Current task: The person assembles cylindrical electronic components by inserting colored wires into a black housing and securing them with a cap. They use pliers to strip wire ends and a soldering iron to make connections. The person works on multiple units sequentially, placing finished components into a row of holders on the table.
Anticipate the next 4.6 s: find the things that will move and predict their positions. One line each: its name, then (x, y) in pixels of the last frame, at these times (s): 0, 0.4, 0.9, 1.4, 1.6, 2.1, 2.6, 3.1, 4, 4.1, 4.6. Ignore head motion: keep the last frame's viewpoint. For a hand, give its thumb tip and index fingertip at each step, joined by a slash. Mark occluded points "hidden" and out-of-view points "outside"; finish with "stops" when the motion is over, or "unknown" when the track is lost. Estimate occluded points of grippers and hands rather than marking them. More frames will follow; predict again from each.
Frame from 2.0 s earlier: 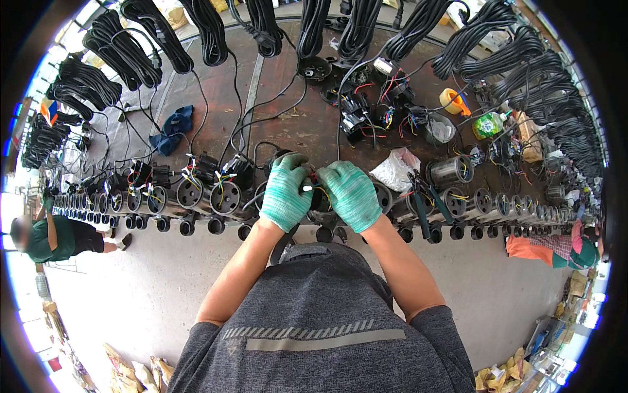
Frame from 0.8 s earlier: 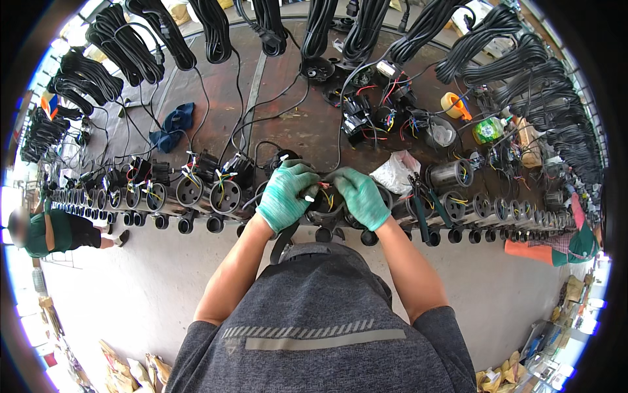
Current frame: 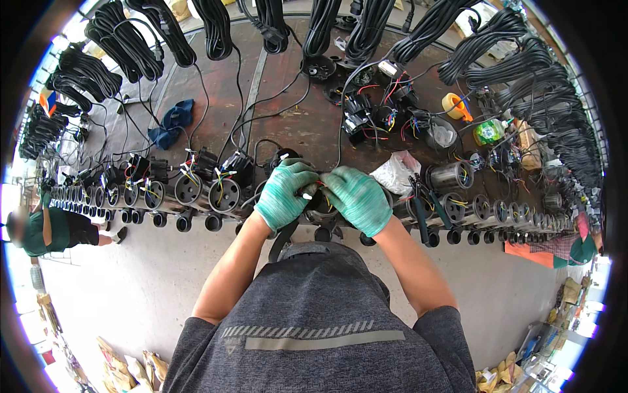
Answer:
green-handled crimping pliers: (422, 199) (422, 199) (422, 199) (422, 199) (422, 199) (422, 199) (422, 199) (422, 199) (418, 200) (418, 199) (339, 199)
small white wire connector: hidden hidden hidden hidden hidden (409, 143) (333, 181) (318, 185) stops
right hand: (330, 189)/(329, 178) (335, 185)/(330, 189) (324, 185)/(326, 185) (407, 158)/(403, 156) (406, 172)/(403, 170) (408, 146)/(407, 140) (333, 186)/(335, 178) (322, 186)/(322, 180) (415, 222)/(429, 182) (416, 225)/(427, 182) (351, 223)/(342, 183)

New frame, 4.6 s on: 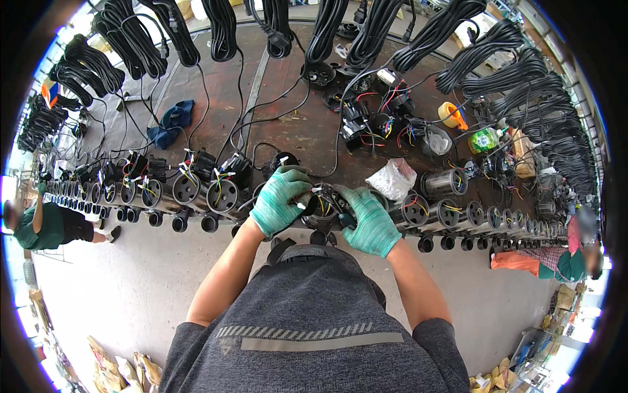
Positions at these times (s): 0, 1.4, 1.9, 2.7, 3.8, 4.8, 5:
green-handled crimping pliers: (336, 202) (411, 191) (417, 206) stops
black end cap with colored wires: (302, 203) (300, 196) (297, 196) (316, 160) (328, 162) stops
small white wire connector: (316, 190) (308, 184) (304, 183) (332, 131) hidden hidden hidden
left hand: (306, 196)/(311, 187) (302, 191)/(304, 183) (299, 190)/(301, 183) (302, 139)/(299, 107) (313, 198)/(316, 180) (325, 186)/(328, 178) (329, 186)/(332, 179)
right hand: (347, 227)/(339, 187) (403, 206)/(414, 173) (354, 203)/(362, 193) (343, 166)/(339, 166) (314, 188)/(323, 186) (356, 195)/(357, 192) (364, 194)/(366, 188)

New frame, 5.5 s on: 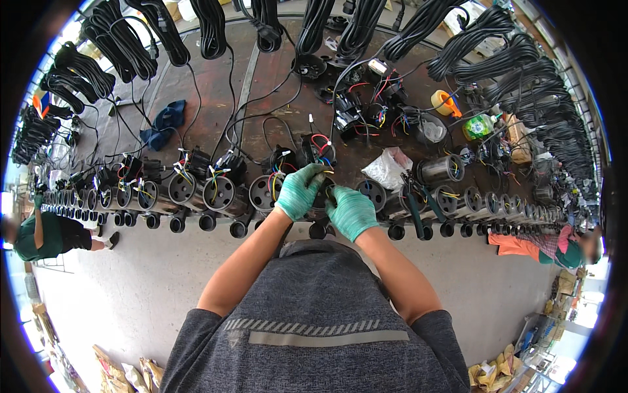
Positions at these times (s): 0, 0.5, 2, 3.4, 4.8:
right hand: (326, 201)/(336, 197) (335, 189)/(338, 183) (338, 180)/(339, 179) (334, 181)/(340, 177) (403, 151)/(397, 144)

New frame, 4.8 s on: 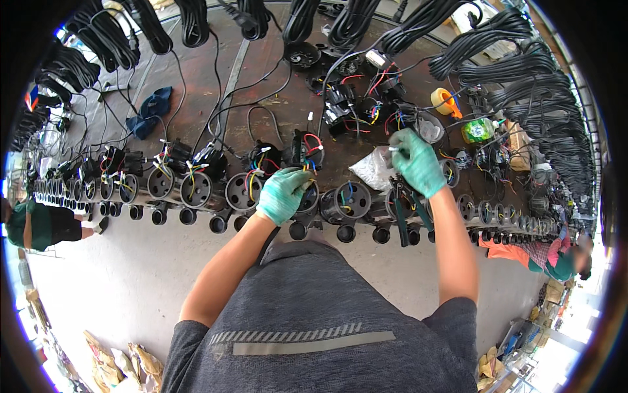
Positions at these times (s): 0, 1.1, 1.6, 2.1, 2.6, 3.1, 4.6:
green-handled crimping pliers: (403, 199) (403, 199) (400, 199) (336, 196) (327, 192) (326, 191) (401, 196)
small white wire connector: (394, 149) hidden (317, 179) (317, 178) hidden hidden hidden
right hand: (395, 153)/(390, 145) (315, 181)/(319, 174) (394, 220)/(418, 183) (345, 214)/(346, 177) (334, 210)/(338, 174) (331, 211)/(334, 174) (318, 168)/(320, 170)

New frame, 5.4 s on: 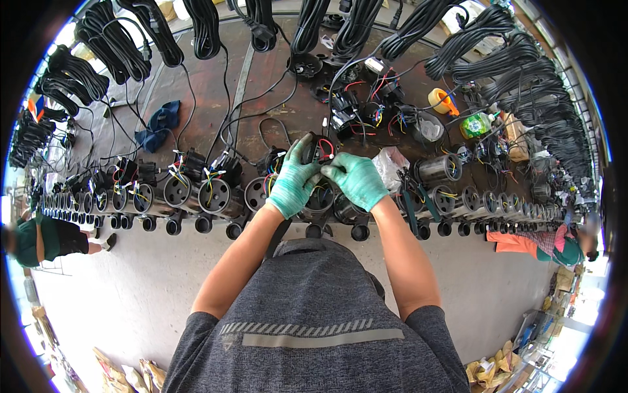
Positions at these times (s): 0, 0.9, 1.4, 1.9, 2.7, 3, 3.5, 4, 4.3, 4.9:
black end cap with colored wires: (318, 152) (322, 156) (325, 159) stops
left hand: (315, 174)/(323, 161) (317, 185)/(327, 175) (318, 189)/(327, 180) (322, 197)/(327, 188) (321, 195)/(328, 187) (321, 195)/(329, 186) (321, 197)/(332, 186) (318, 200)/(327, 192) stops
right hand: (326, 169)/(335, 170) (333, 194)/(332, 187) (335, 193)/(338, 185) (334, 192)/(335, 192) (335, 190)/(330, 199) (339, 197)/(336, 189) (333, 194)/(332, 195) (402, 162)/(398, 158) (397, 173)/(391, 171) (404, 158)/(398, 147)

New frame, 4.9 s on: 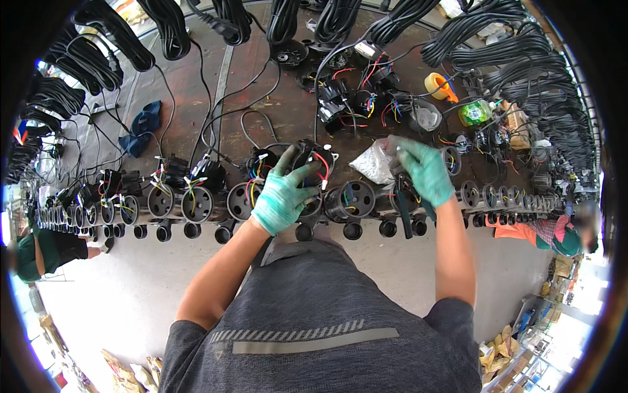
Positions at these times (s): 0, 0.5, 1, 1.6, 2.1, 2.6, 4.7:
green-handled crimping pliers: (404, 194) (404, 194) (404, 194) (404, 194) (400, 194) (325, 214) (408, 190)
small white wire connector: hidden (334, 200) (327, 197) (316, 195) hidden hidden hidden
right hand: (397, 154)/(389, 141) (331, 205)/(332, 196) (327, 201)/(328, 190) (325, 196)/(331, 189) (399, 218)/(421, 178) (325, 235)/(341, 201) (318, 169)/(320, 166)

